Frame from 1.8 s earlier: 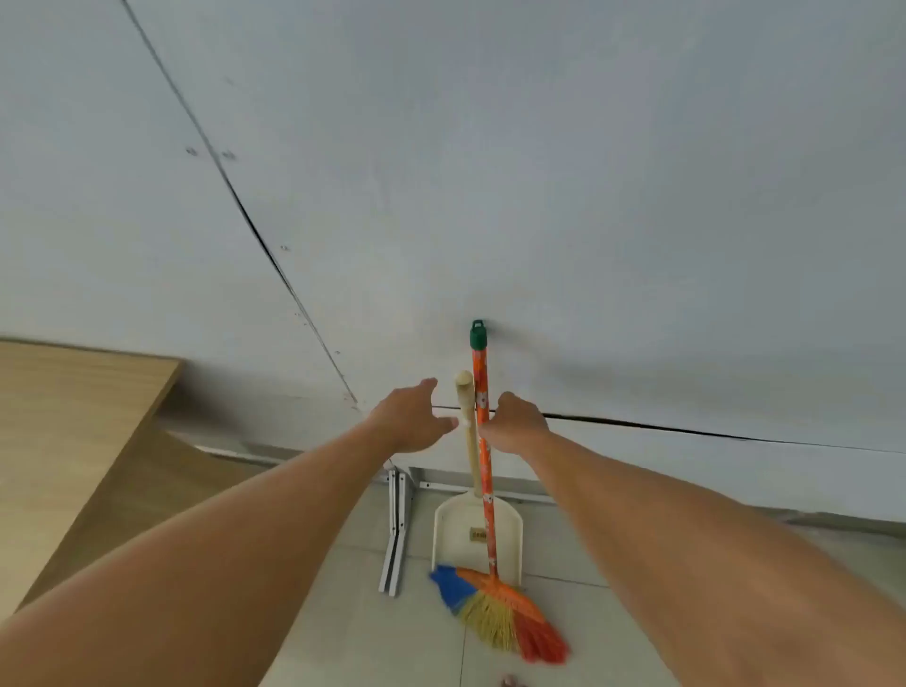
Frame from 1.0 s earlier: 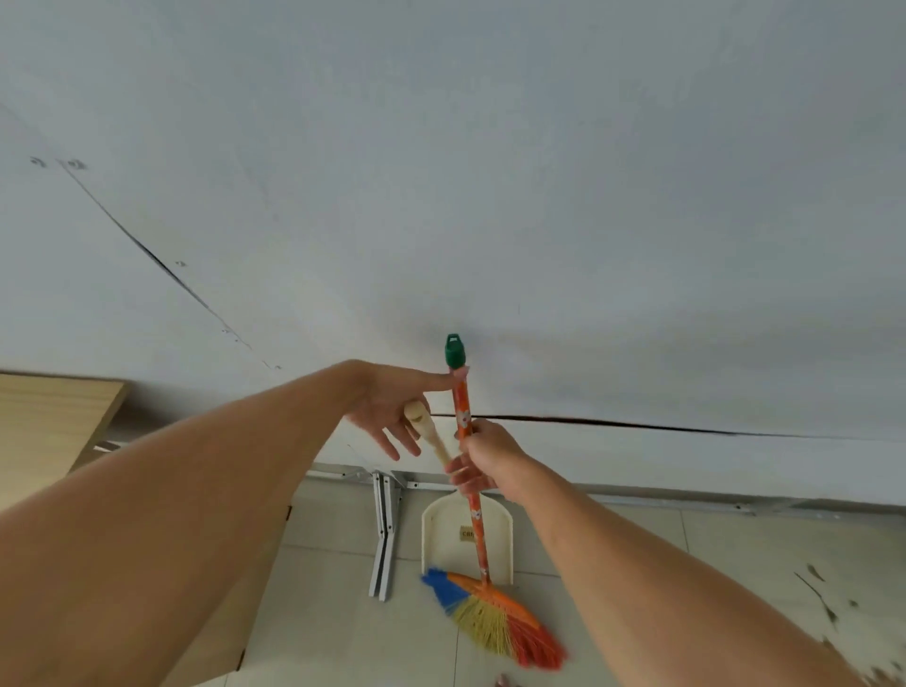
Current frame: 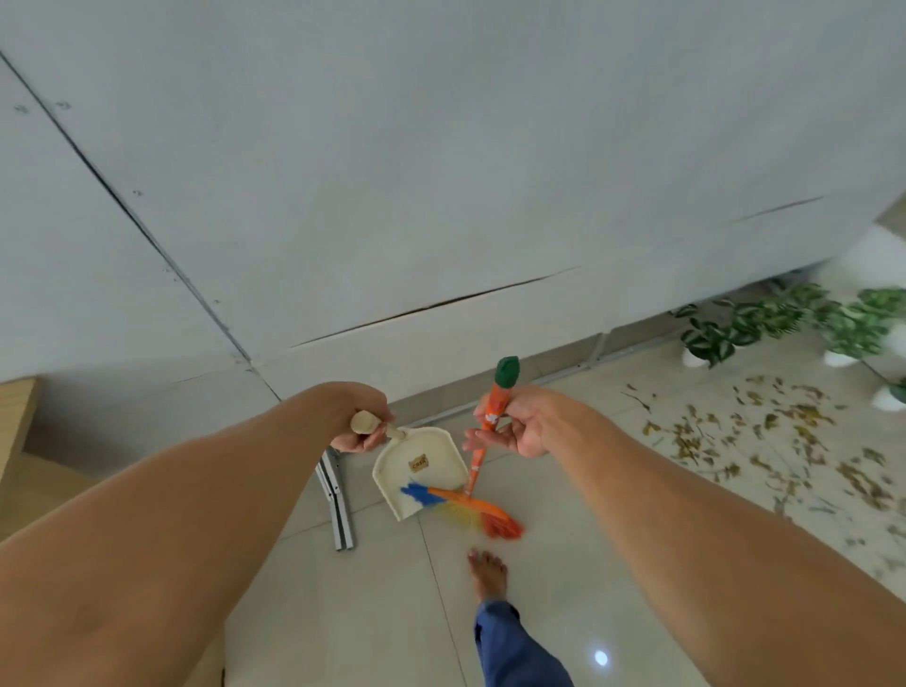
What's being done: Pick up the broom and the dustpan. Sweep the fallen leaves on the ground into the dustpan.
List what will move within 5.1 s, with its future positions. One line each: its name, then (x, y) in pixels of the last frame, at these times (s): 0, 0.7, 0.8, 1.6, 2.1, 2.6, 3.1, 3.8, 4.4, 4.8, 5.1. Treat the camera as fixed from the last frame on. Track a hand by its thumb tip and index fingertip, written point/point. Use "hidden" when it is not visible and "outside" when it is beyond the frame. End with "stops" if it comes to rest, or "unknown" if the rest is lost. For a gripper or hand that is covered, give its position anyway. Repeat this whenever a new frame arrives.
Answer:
orange broom with multicolored bristles: (474, 470) (741, 654) outside outside outside (770, 524) (788, 453) (831, 389) outside outside outside
cream long-handled dustpan: (415, 465) (616, 613) (685, 639) outside (700, 584) (727, 528) (694, 450) (782, 400) (826, 439) (900, 517) outside
pile of dry leaves: (772, 439) (772, 439) (772, 439) (772, 439) outside outside outside outside outside outside outside
left hand: (388, 427)/(388, 430) (593, 648)/(585, 635) outside/(651, 680) outside (663, 588)/(681, 599) (688, 516)/(698, 506) (680, 450)/(687, 441) (763, 401)/(767, 395) (812, 434)/(815, 425) (885, 519)/(894, 509) outside
right hand: (475, 428)/(475, 426) outside outside outside outside (854, 576)/(829, 576) (863, 493)/(859, 498) (877, 408)/(871, 410) outside outside outside

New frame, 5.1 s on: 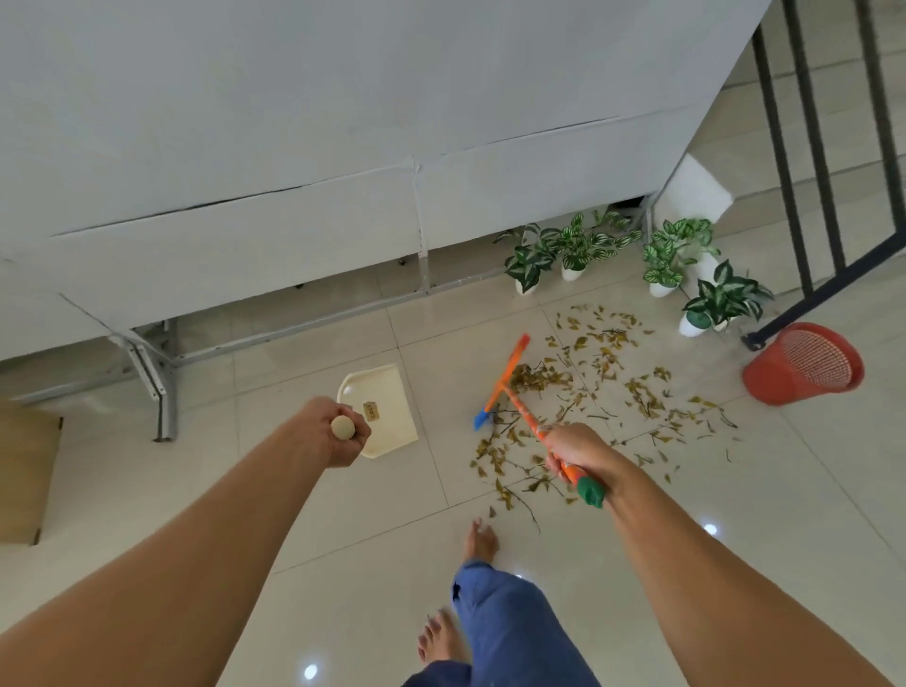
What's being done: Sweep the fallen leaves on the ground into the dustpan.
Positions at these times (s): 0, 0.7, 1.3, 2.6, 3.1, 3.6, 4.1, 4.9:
orange broom with multicolored bristles: (521, 409) (602, 494) (699, 536) (646, 459) (548, 358) (551, 320) (600, 290) (677, 262)
cream long-handled dustpan: (374, 411) (474, 494) (572, 576) (548, 421) (458, 326) (454, 306) (512, 287) (582, 262)
pile of dry leaves: (580, 397) (672, 434) (747, 457) (707, 392) (632, 337) (619, 318) (634, 326) (676, 300)
right hand: (551, 444)/(540, 452) (677, 556)/(662, 554) (782, 584)/(766, 578) (684, 490)/(688, 503) (592, 380)/(588, 389) (595, 348)/(589, 352) (642, 315)/(632, 318) (710, 280)/(707, 279)

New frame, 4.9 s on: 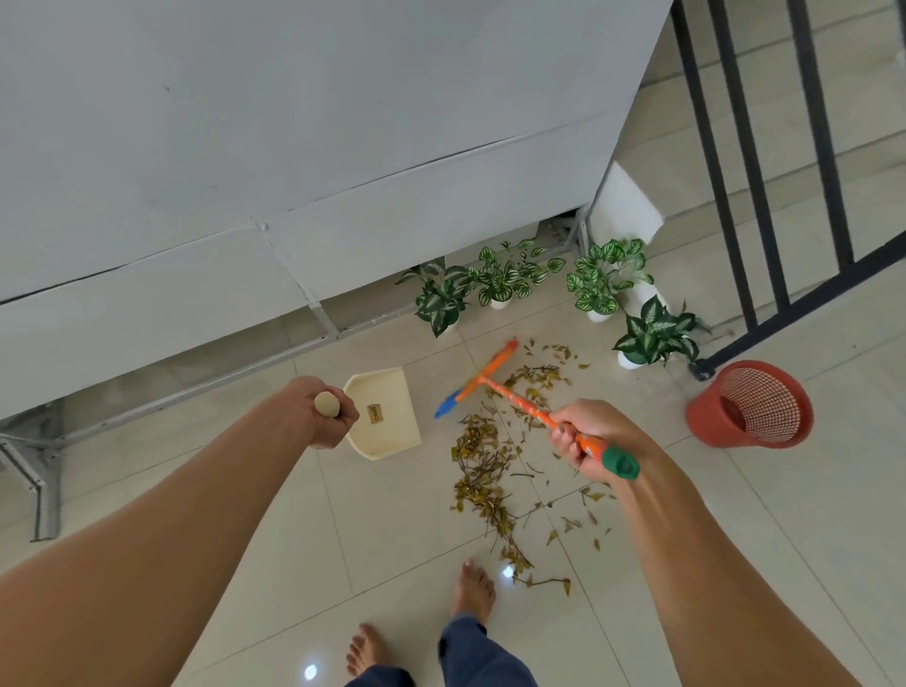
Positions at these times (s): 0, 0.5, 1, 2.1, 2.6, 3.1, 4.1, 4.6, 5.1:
orange broom with multicolored bristles: (510, 397) (544, 396) (566, 398) (597, 439) (587, 503) (570, 556) (737, 608) (677, 592) (622, 654)
cream long-handled dustpan: (378, 414) (398, 408) (406, 404) (427, 428) (414, 466) (387, 507) (524, 524) (515, 527) (475, 562)
pile of dry leaves: (507, 450) (514, 453) (519, 456) (531, 487) (511, 534) (486, 568) (594, 572) (578, 576) (542, 606)
left hand: (341, 403)/(338, 394) (361, 395)/(359, 387) (369, 397)/(367, 386) (388, 413)/(388, 402) (375, 448)/(374, 438) (349, 497)/(348, 483) (484, 497)/(484, 487) (479, 501)/(478, 493) (435, 543)/(436, 529)
right hand: (551, 422)/(545, 423) (573, 418)/(569, 418) (585, 415)/(585, 413) (621, 462)/(612, 460) (577, 518)/(573, 518) (597, 600)/(585, 588) outside outside outside

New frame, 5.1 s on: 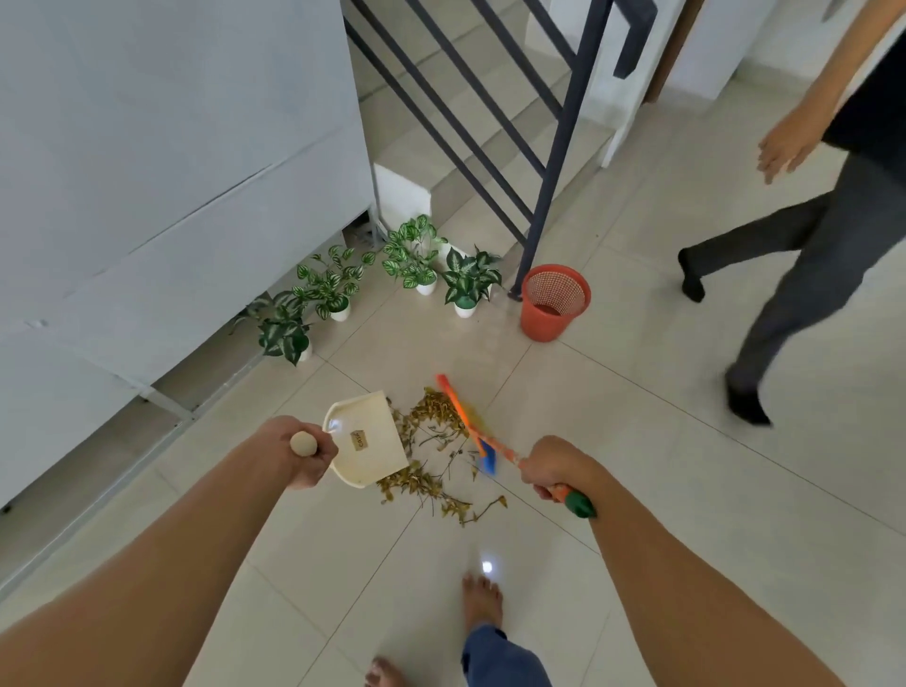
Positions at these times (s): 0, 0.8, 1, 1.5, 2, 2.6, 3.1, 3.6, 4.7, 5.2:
orange broom with multicolored bristles: (493, 443) (479, 498) (476, 541) (461, 499) (426, 428) (440, 422) (490, 421) (448, 400) (462, 358) (463, 328)
cream long-handled dustpan: (361, 439) (285, 511) (279, 518) (263, 515) (267, 494) (317, 509) (385, 505) (377, 477) (398, 459) (386, 454)
pile of dry leaves: (430, 450) (370, 484) (365, 486) (353, 475) (364, 462) (440, 401) (463, 387) (454, 385) (455, 389) (442, 395)
left hand: (323, 443)/(317, 431) (251, 505)/(243, 496) (245, 515)/(237, 506) (233, 509)/(225, 500) (224, 493)/(216, 486) (292, 521)/(288, 519) (348, 513)/(345, 515) (346, 511)/(342, 501) (375, 481)/(369, 474) (328, 434)/(321, 426)
right hand: (532, 474)/(538, 492) (515, 569)/(513, 568) (492, 578)/(484, 579) (491, 546)/(485, 559) (478, 463)/(478, 470) (487, 421)/(486, 430) (535, 414)/(536, 421) (480, 400)/(475, 407) (486, 361)/(477, 358) (516, 339)/(518, 346)

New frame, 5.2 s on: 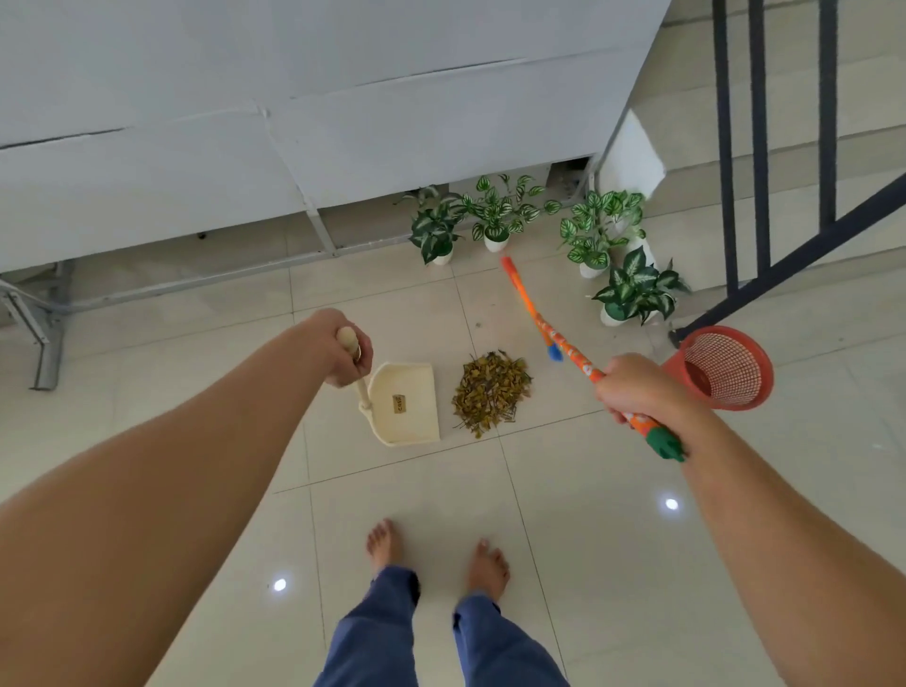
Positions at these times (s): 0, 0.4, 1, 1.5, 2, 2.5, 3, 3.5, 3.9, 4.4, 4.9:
orange broom with multicolored bristles: (561, 343) (510, 392) (482, 375) (499, 386) (573, 402) (558, 417) (504, 426) (451, 427) (441, 423) (442, 410) (439, 411)
cream long-handled dustpan: (396, 404) (381, 386) hidden hidden hidden hidden hidden hidden hidden hidden hidden
pile of dry leaves: (490, 391) (459, 383) (444, 379) (475, 394) (502, 400) (486, 416) (464, 424) (432, 434) (411, 425) (407, 423) (403, 428)
left hand: (360, 349)/(361, 338) (334, 318)/(338, 315) unknown
right hand: (608, 396)/(604, 404) (569, 463)/(560, 452) (529, 439)/(525, 420) (553, 442)/(544, 427) (609, 472)/(604, 462) (622, 498)/(608, 484) (576, 507)/(554, 480) (514, 496)/(504, 469) (484, 493)/(474, 478) stops

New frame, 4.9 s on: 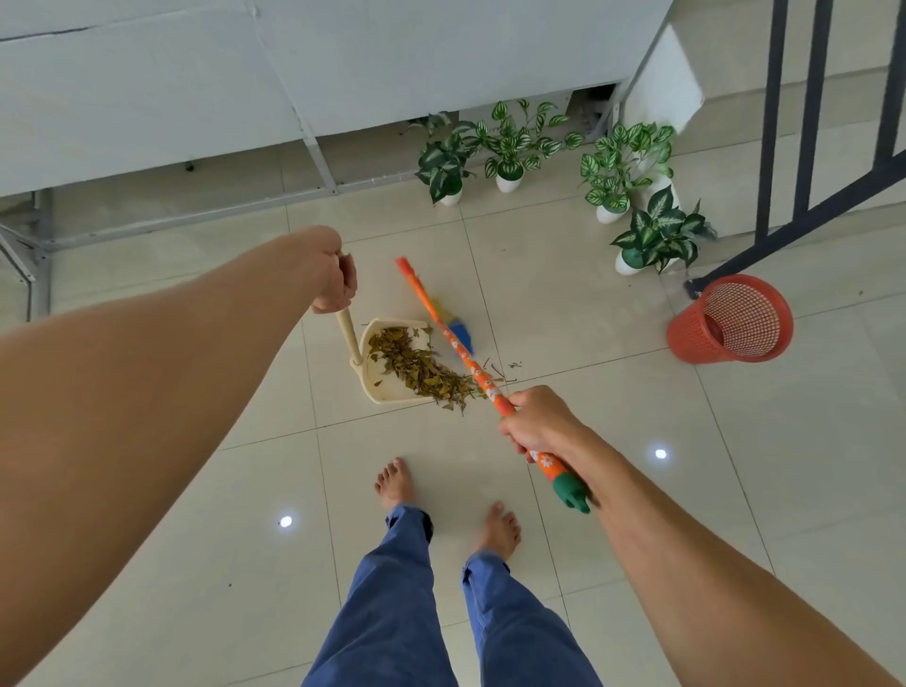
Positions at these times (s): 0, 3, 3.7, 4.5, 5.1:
orange broom with multicolored bristles: (462, 351) (489, 443) (412, 501) (346, 536) (330, 543)
pile of dry leaves: (423, 368) hidden (297, 503) (268, 530) (255, 555)
right hand: (510, 432)/(498, 417) (512, 503)/(511, 505) (461, 574)/(461, 554) (423, 634)/(416, 608) (401, 626)/(390, 600)

